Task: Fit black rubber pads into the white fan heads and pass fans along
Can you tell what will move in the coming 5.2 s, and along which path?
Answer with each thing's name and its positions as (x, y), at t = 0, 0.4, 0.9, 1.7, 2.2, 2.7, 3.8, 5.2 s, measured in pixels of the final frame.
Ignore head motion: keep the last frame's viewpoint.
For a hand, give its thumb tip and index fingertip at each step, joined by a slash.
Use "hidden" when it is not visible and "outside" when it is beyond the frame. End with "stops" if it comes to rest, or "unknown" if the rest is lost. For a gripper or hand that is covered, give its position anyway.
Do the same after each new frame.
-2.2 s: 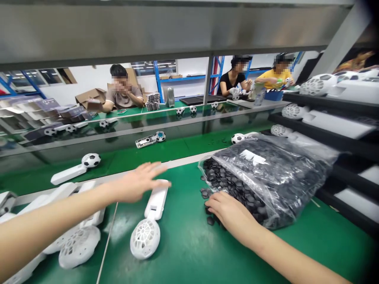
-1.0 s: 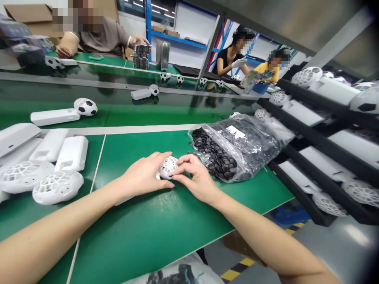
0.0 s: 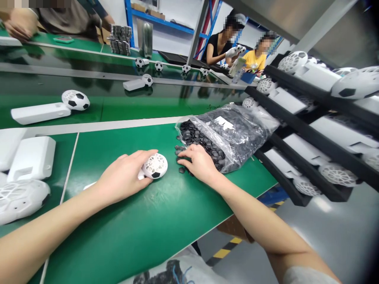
white handheld fan: (135, 175) (130, 172) (119, 167) (126, 166) (126, 164) (127, 163) (144, 158) (148, 155)
black rubber pad: (156, 175) (153, 176) (140, 171) (143, 175) (141, 176) (144, 175) hidden hidden
black rubber pad: hidden hidden (173, 153) (159, 173) (158, 172) (157, 171) (141, 179) (134, 174)
black rubber pad: hidden hidden hidden hidden hidden hidden (158, 177) (147, 177)
left hand: (150, 175)/(157, 152) (143, 173)/(158, 152) (132, 168)/(150, 149) (137, 172)/(156, 152) (160, 176)/(155, 154) (159, 173)/(156, 158) (151, 182)/(158, 164) (147, 180)/(156, 160)
right hand: (180, 160)/(178, 157) (180, 161)/(178, 161) (173, 155)/(171, 155) (162, 169)/(160, 170) (159, 172)/(161, 172) (157, 171)/(157, 156) (162, 174)/(161, 174) (184, 157)/(181, 152)

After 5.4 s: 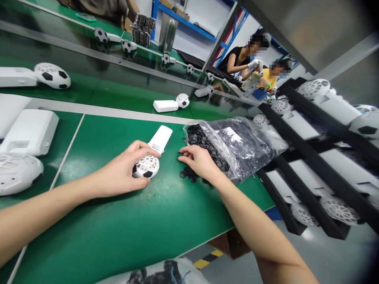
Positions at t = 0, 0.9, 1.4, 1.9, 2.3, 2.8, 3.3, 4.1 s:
white handheld fan: (153, 153) (154, 156) (157, 157) (159, 122) (135, 98) stops
white handheld fan: (23, 154) (23, 154) (23, 154) (23, 154) (23, 154) (124, 166) (135, 169) (134, 174)
black rubber pad: (181, 156) (156, 169) (155, 170) hidden hidden hidden hidden hidden
black rubber pad: hidden hidden hidden hidden (184, 175) (182, 173) (179, 170) (152, 176)
left hand: (147, 177)/(160, 158) (146, 177)/(159, 162) (153, 172)/(158, 163) (157, 143)/(157, 122) (50, 179)/(58, 143) (149, 183)/(146, 156) (154, 177)/(145, 162) (157, 179)/(154, 152)
right hand: (181, 157)/(180, 153) (159, 170)/(156, 169) (155, 170)/(159, 170) (164, 155)/(165, 149) (189, 175)/(183, 170) (189, 172)/(183, 171) (182, 171)/(178, 170) (156, 176)/(156, 179)

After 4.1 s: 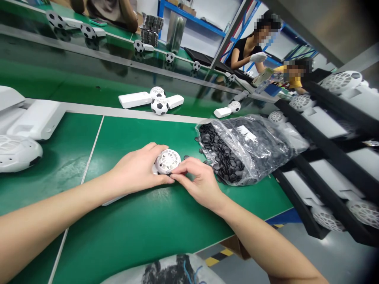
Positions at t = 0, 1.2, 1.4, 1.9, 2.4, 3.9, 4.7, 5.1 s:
white handheld fan: (151, 172) (146, 157) (147, 157) (148, 158) (153, 157) (167, 157) (167, 155) (165, 153)
black rubber pad: (169, 174) (160, 171) (159, 171) (158, 170) (155, 173) hidden hidden hidden
black rubber pad: hidden (184, 164) (182, 170) (174, 172) (171, 178) (157, 178) hidden hidden
black rubber pad: hidden hidden hidden hidden hidden (172, 179) (149, 166) (148, 166)
black rubber pad: hidden hidden hidden hidden hidden hidden (182, 172) (172, 161)
left hand: (174, 177)/(169, 151) (152, 163)/(174, 149) (152, 164)/(174, 150) (179, 179)/(173, 152) (177, 184)/(175, 155) (173, 184)/(177, 168) (149, 172)/(167, 155) (149, 172)/(167, 156)
right hand: (173, 174)/(174, 177) (186, 164)/(182, 165) (186, 169)/(183, 170) (176, 173)/(178, 173) (192, 163)/(194, 164) (185, 173)/(189, 165) (183, 173)/(179, 171) (175, 164)/(166, 161)

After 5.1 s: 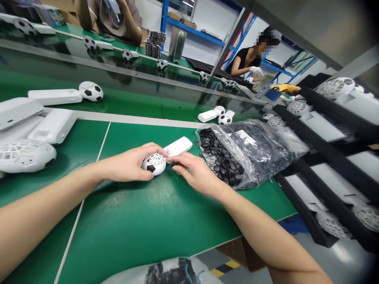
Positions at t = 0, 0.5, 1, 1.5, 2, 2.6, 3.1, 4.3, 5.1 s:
white handheld fan: (166, 156) (166, 157) (167, 154) (168, 153) (169, 153) (169, 152) (166, 99) (204, 116) (204, 116)
white handheld fan: (39, 143) (39, 143) (39, 143) (39, 143) (39, 143) (39, 143) (39, 143) (159, 170) (158, 171)
black rubber pad: (172, 164) (173, 160) (165, 166) (165, 166) (164, 166) (163, 167) hidden hidden hidden
black rubber pad: hidden hidden hidden hidden hidden hidden hidden (203, 177) (177, 172)
left hand: (151, 174)/(168, 159) (154, 174)/(168, 157) (164, 171)/(168, 160) (162, 169)/(168, 159) (163, 169)/(167, 161) (161, 169)/(165, 161) (166, 121)/(159, 94) (177, 176)/(176, 150) (177, 175)/(178, 152)
right hand: (175, 167)/(167, 164) (176, 161)/(170, 158) (167, 166)/(167, 165) (165, 166)/(167, 164) (164, 167)/(168, 164) (162, 166)/(168, 165) (192, 158)/(190, 155) (205, 179)/(201, 179) (181, 173)/(183, 172)

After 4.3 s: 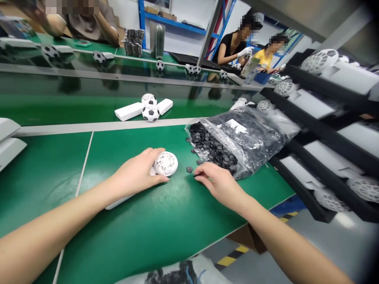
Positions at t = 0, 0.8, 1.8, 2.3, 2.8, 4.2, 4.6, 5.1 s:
white handheld fan: (148, 175) (147, 176) (146, 162) (143, 160) (144, 162) (143, 161) (144, 160) (160, 161)
black rubber pad: (196, 174) (168, 174) (156, 175) (151, 172) (149, 176) (148, 174) (149, 175) hidden
black rubber pad: hidden hidden (181, 175) (171, 187) (175, 181) (163, 179) (164, 177) (150, 181)
left hand: (169, 178)/(166, 151) (168, 177)/(167, 153) (150, 170)/(170, 156) (163, 180)/(168, 155) (159, 183)/(168, 159) (169, 182)/(167, 160) (170, 187)/(168, 159) (160, 187)/(173, 165)
right hand: (198, 176)/(194, 177) (171, 174)/(174, 173) (184, 174)/(182, 175) (178, 185)/(175, 185) (178, 181)/(174, 182) (162, 179)/(169, 168) (198, 163)/(194, 163) (185, 171)/(177, 172)

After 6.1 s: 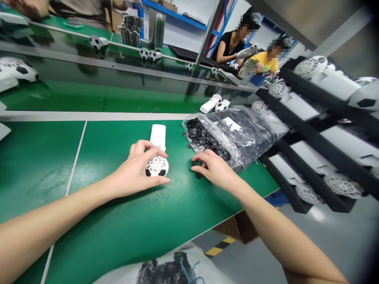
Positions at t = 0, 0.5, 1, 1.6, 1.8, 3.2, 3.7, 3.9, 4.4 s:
white handheld fan: (158, 153) (158, 154) (157, 156) (159, 155) (160, 156) (151, 104) stops
white handheld fan: hidden hidden outside outside outside outside (77, 159) (129, 167) (150, 166)
black rubber pad: (162, 172) (139, 168) (130, 166) (133, 167) (134, 168) hidden hidden hidden hidden
black rubber pad: (195, 163) (189, 161) (159, 162) (150, 166) (148, 168) hidden hidden hidden hidden
left hand: (167, 180)/(166, 159) (140, 173)/(156, 155) (133, 172)/(152, 153) (150, 172)/(152, 152) (151, 170)/(152, 153) outside (87, 175)/(105, 152) (148, 177)/(148, 157) (167, 168)/(163, 149)
right hand: (191, 167)/(190, 163) (189, 166)/(185, 164) (159, 163)/(157, 164) (155, 165)/(153, 167) (152, 165)/(149, 168) (194, 170)/(192, 163) (200, 169)/(194, 169) (195, 164)/(193, 166) (192, 159)/(188, 160)

